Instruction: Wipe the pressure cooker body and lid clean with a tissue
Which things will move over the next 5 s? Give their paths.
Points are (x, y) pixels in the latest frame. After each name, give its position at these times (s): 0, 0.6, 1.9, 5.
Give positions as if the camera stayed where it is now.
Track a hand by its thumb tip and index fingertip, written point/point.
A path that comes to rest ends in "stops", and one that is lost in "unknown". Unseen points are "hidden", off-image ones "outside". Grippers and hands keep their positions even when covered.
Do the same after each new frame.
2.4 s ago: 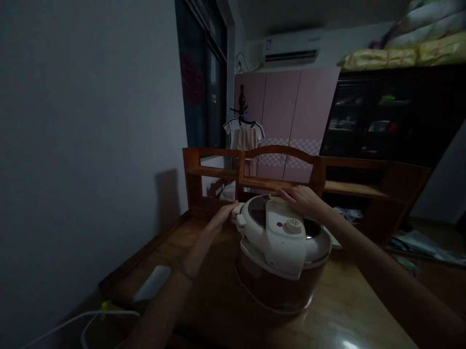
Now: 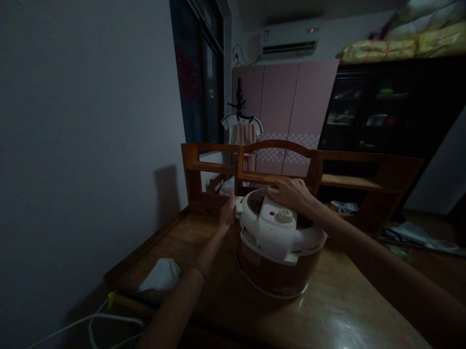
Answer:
white and steel pressure cooker lid: (282, 219) (281, 219) (282, 203) (282, 201)
right hand: (266, 190)/(277, 189) (268, 187)/(280, 190) (261, 176)/(271, 173) (257, 174)/(271, 171)

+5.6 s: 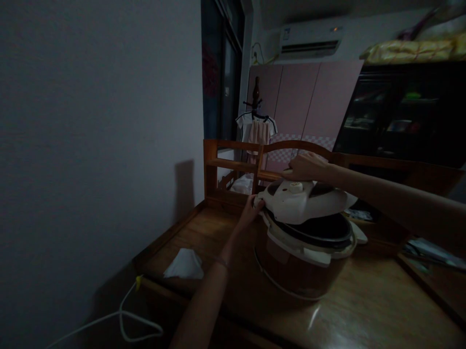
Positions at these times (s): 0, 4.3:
left hand: (262, 199)/(261, 196) (254, 194)/(258, 197)

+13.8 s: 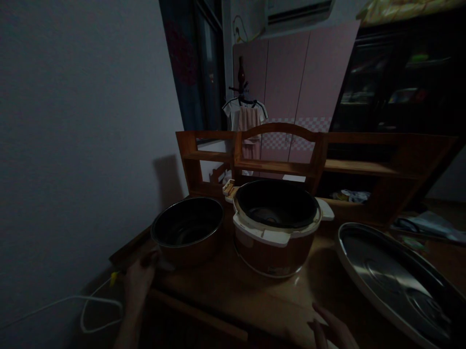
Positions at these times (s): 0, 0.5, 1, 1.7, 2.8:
white tissue: (159, 264) (190, 277) (258, 305) (289, 258) (301, 254)

